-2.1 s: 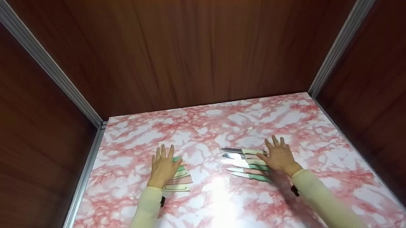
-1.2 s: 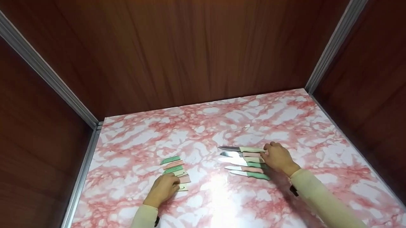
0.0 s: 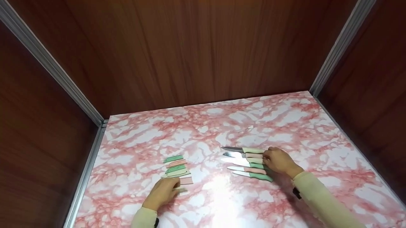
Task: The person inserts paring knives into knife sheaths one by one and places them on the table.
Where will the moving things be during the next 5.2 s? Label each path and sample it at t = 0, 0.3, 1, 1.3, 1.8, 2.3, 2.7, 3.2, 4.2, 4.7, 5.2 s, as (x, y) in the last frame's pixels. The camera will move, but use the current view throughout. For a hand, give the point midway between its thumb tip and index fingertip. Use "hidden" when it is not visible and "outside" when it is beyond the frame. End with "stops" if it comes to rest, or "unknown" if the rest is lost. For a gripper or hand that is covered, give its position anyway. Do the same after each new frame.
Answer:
cream-handled paring knife: (246, 160) (247, 160) (246, 161) (246, 161) (246, 160) (243, 152) (245, 149) (245, 150) (239, 157) stops
cream knife sheath: (178, 189) (178, 174) (180, 169) (181, 167) (183, 166) (185, 163) (189, 159) (196, 157) (204, 161) stops
left hand: (183, 187) (180, 174) (185, 166) (186, 165) (187, 165) (190, 162) (194, 159) (201, 158) (209, 161) stops
right hand: (266, 157) (263, 159) (262, 161) (262, 161) (261, 157) (257, 151) (256, 148) (252, 151) (248, 156) stops

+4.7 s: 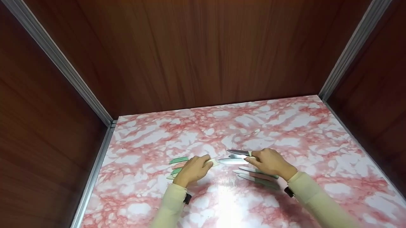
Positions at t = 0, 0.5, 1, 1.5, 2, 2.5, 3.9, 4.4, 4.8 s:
cream-handled paring knife: (244, 161) (244, 163) (246, 164) (245, 166) (244, 167) (243, 167) (239, 169) stops
cream knife sheath: (210, 163) (210, 164) (213, 166) (214, 168) (215, 170) (217, 170) (221, 170) stops
left hand: (213, 163) (213, 164) (216, 167) (218, 168) (218, 170) (220, 170) (222, 170) stops
right hand: (252, 159) (252, 162) (255, 162) (253, 164) (252, 165) (250, 166) (247, 166) stops

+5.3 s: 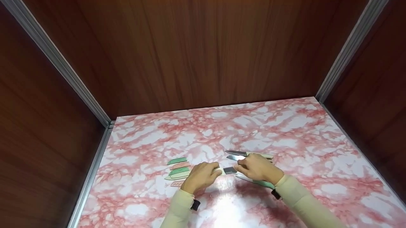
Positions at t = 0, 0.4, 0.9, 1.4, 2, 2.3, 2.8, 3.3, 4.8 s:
cream-handled paring knife: (235, 170) (236, 170) (234, 170) (233, 169) (231, 168) (231, 168) (230, 167) (230, 168) (241, 152)
cream knife sheath: (219, 171) (221, 172) (221, 170) (222, 170) (221, 169) (222, 169) (222, 169) (223, 168) (225, 152)
left hand: (223, 171) (224, 171) (224, 170) (224, 170) (224, 169) (224, 168) (224, 168) (225, 167) (205, 164)
right hand: (243, 167) (243, 167) (242, 167) (240, 167) (238, 166) (238, 166) (237, 166) (237, 165) (247, 150)

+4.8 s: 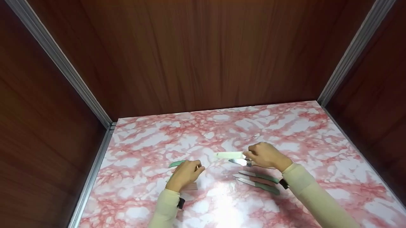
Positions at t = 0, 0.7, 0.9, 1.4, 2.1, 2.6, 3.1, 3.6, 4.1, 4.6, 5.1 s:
cream-handled paring knife: (244, 155) (243, 140) (243, 136) (243, 134) (236, 135) stops
cream knife sheath: (228, 155) (232, 132) (234, 128) (239, 125) (234, 125) stops
green knife sheath: (176, 163) (176, 163) (176, 163) (176, 163) (176, 163) (176, 163) (176, 163) (176, 163) (176, 163) (187, 157) (190, 157)
left hand: (207, 167) (198, 167) (196, 167) (197, 167) (193, 167) (189, 165) (188, 161) (187, 160) (186, 161) (185, 159) (189, 159)
right hand: (250, 154) (249, 141) (248, 138) (249, 137) (240, 139) (241, 138) (247, 142) (255, 153) (265, 166) (267, 174) (266, 174)

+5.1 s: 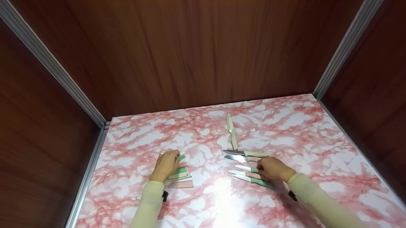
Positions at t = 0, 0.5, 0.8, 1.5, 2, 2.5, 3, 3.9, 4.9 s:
green-handled paring knife: (251, 169) (251, 167) (249, 162) (239, 159) (234, 163) (232, 166) (233, 167) (232, 168) (230, 168)
green knife sheath: (180, 158) (187, 164) (192, 161) (203, 164) (207, 168) (208, 169) (210, 170) stops
left hand: (184, 157) (192, 161) (196, 159) (208, 164) (211, 167) (213, 168) (216, 169) stops
right hand: (262, 169) (260, 167) (258, 162) (248, 158) (238, 163) (239, 164) (237, 167) stops

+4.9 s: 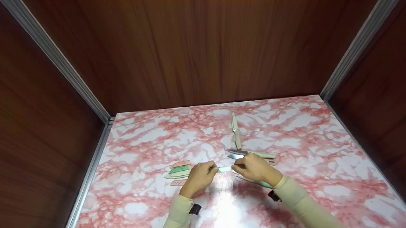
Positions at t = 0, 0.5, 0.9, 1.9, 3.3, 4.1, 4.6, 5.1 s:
green-handled paring knife: (233, 168) (232, 168) (230, 170) (229, 170) (228, 169) (235, 162) (244, 145) (254, 135)
green knife sheath: (214, 170) (215, 170) (219, 170) (221, 171) (222, 169) (222, 164) (231, 143) (244, 130)
left hand: (221, 168) (221, 168) (223, 169) (225, 169) (226, 168) (215, 167) (208, 169) (204, 174)
right hand: (238, 167) (238, 167) (237, 169) (235, 170) (234, 168) (240, 161) (249, 145) (260, 136)

